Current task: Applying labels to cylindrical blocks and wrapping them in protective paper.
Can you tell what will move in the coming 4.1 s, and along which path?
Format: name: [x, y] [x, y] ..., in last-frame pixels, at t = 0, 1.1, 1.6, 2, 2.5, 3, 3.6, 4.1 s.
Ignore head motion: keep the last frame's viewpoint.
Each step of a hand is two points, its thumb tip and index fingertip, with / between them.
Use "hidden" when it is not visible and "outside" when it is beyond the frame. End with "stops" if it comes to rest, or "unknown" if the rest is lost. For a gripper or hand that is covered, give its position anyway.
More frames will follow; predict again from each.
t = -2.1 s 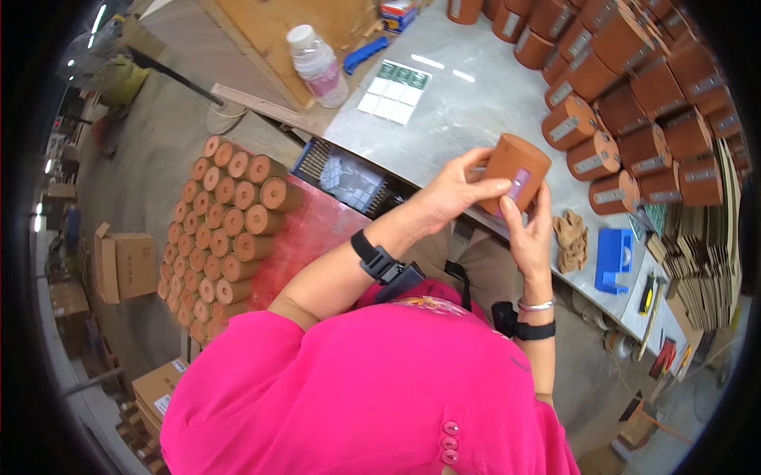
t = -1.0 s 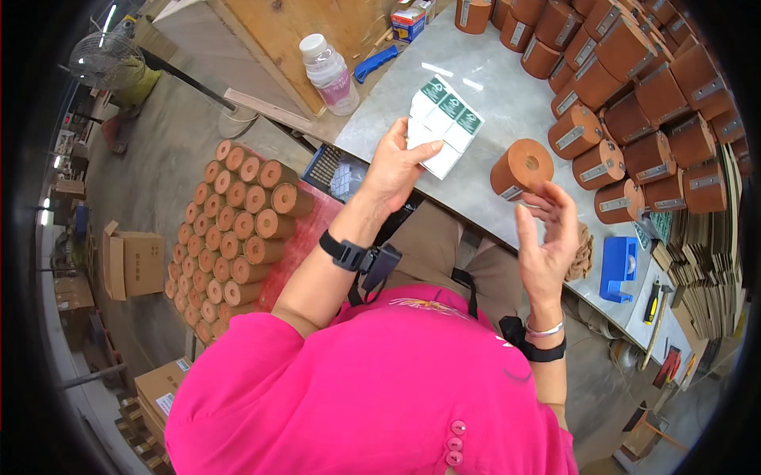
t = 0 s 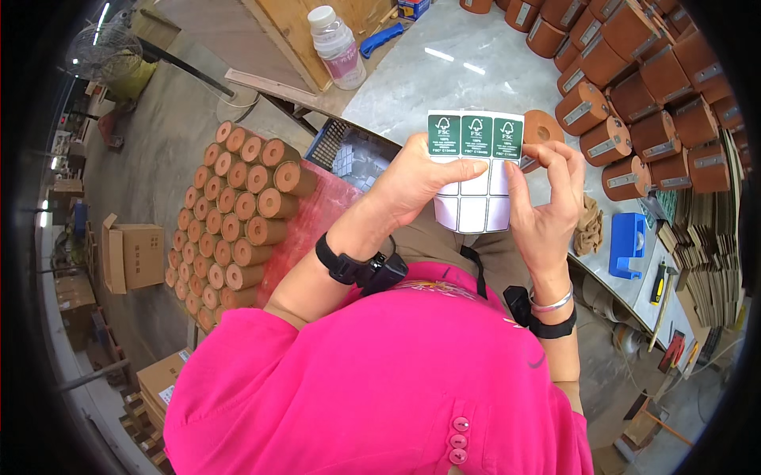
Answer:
terracotta cylindrical block with metal strips: [537, 134] [537, 134] [537, 134] [537, 134] [537, 134] [537, 134] [541, 125] [562, 168]
white sheet of green labels: [474, 170] [472, 166] [420, 87] [419, 70] stops
green FSC label: [508, 138] [509, 140] [549, 161] [522, 186] [533, 199] [570, 216] [625, 174] [655, 154]
left hand: [484, 165]/[492, 148] [481, 170]/[492, 156] [425, 95]/[400, 54] [495, 189]/[502, 179] [503, 212]/[503, 204] [544, 166]/[546, 104] [512, 112]/[521, 113] [543, 147]/[559, 152]
right hand: [519, 165]/[530, 152] [528, 158]/[530, 156] [567, 173]/[563, 179] [536, 196]/[535, 205] [523, 211]/[533, 199] [553, 218]/[556, 225] [575, 187]/[605, 174] [584, 161]/[634, 153]

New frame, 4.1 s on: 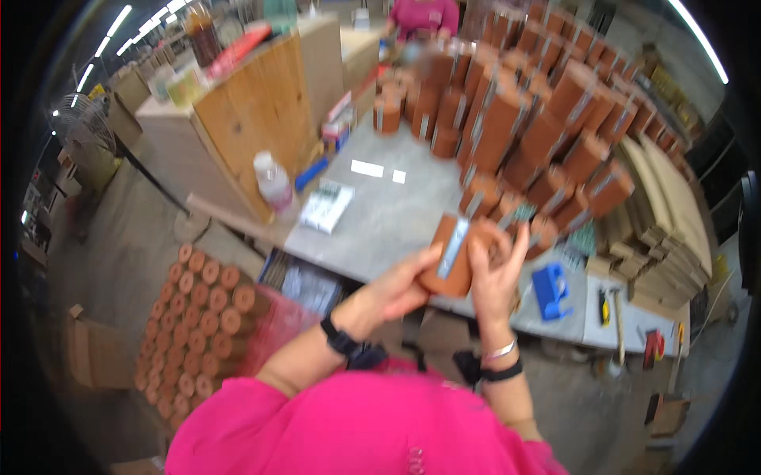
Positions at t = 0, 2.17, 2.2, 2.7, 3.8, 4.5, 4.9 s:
terracotta cylindrical block with metal strips: [457, 255] [435, 260] stops
green FSC label: [522, 214] [444, 272] [443, 273] [444, 272] [450, 264] stops
left hand: [437, 245]/[457, 243] [416, 245]/[437, 237] [417, 245]/[438, 238] [412, 244]/[437, 242] [422, 239]/[442, 237] [421, 240]/[442, 239] [438, 260]/[440, 243]
right hand: [473, 244]/[521, 218] [444, 270]/[452, 279] [444, 270]/[452, 279] [444, 269]/[452, 279] stops

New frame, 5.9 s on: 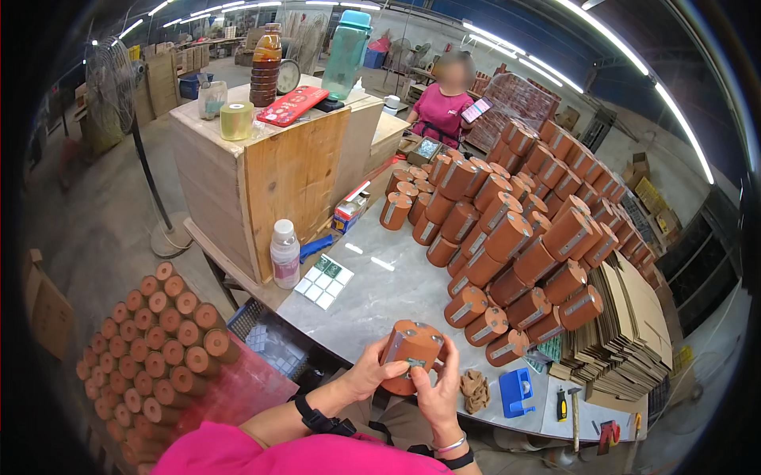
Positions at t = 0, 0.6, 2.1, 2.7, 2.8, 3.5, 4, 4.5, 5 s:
terracotta cylindrical block with metal strips: [411, 356] [388, 345] [449, 315] [450, 318] [451, 320] [451, 318] [453, 321] [454, 319] [458, 318]
green FSC label: [415, 368] [386, 348] [443, 317] [444, 320] [444, 321] [447, 320] [449, 323] [451, 320] [455, 319]
left hand: [407, 363]/[416, 337] [384, 342]/[400, 338] [436, 299]/[468, 324] [438, 300]/[468, 325] [437, 300]/[468, 326] [439, 301]/[469, 325] [440, 303]/[471, 328] [445, 303]/[473, 325] [447, 302]/[475, 322]
right hand: [413, 366]/[442, 340] [409, 361]/[415, 347] [435, 399]/[445, 389] [460, 427]/[466, 421] [463, 431]/[469, 426] [465, 426]/[471, 422] [453, 410]/[461, 403] [437, 401]/[445, 391] [431, 399]/[437, 389]

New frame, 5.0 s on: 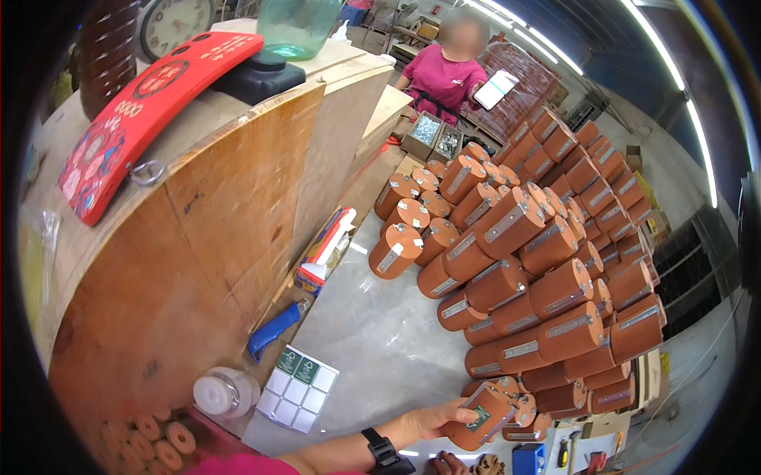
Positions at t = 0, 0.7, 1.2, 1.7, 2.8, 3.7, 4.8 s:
left hand: [474, 411]/[496, 410] [484, 416]/[494, 413] stops

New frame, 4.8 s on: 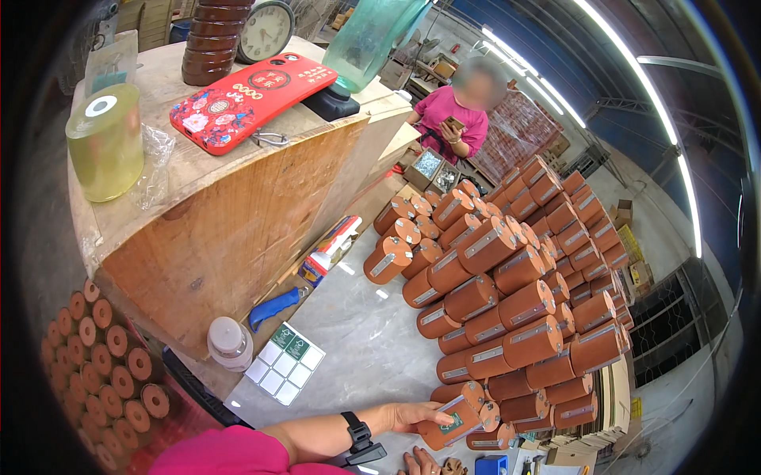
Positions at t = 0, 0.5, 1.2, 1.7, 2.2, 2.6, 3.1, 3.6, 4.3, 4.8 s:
terracotta cylindrical block with metal strips: [449, 423] [450, 422] [450, 423] [448, 423] [448, 423] [448, 424] [449, 422] [448, 423] [442, 428] [414, 429]
green FSC label: [451, 423] [451, 422] [450, 423] [451, 423] [449, 424] [449, 425] [450, 423] [449, 424] [444, 429] [411, 424]
left hand: [451, 416]/[462, 422] [451, 416]/[463, 421] [450, 417]/[463, 422] [450, 417]/[463, 422] [450, 419]/[462, 422] [450, 419]/[461, 422] [450, 418]/[461, 421] [450, 418]/[462, 423] [445, 427]/[455, 424] [416, 423]/[423, 423]

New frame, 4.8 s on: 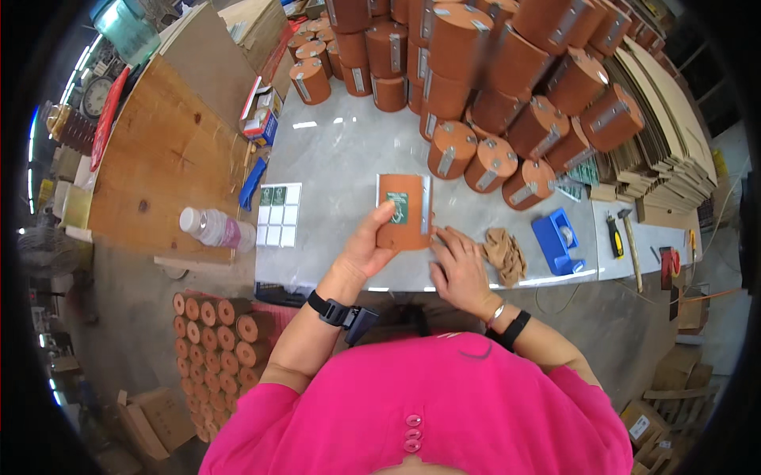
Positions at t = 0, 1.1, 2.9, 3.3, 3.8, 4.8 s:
terracotta cylindrical block with metal strips: [404, 211] [412, 224] [407, 249] [427, 238] [414, 232] [398, 282]
white sheet of green labels: [278, 215] [278, 215] [278, 215] [278, 215] [286, 211] [352, 266]
crumpled tan cloth glove: [504, 255] [472, 258] [510, 235] stops
left hand: [391, 203]/[422, 201] [385, 208]/[418, 200] [382, 254]/[383, 217] [404, 253]/[391, 212] [311, 225]/[287, 215] [393, 272]/[375, 253]
right hand: [437, 267]/[436, 243] [472, 274]/[473, 259] [410, 284]/[428, 229] [410, 263]/[433, 223] [405, 258]/[423, 208] [393, 242]/[387, 231]

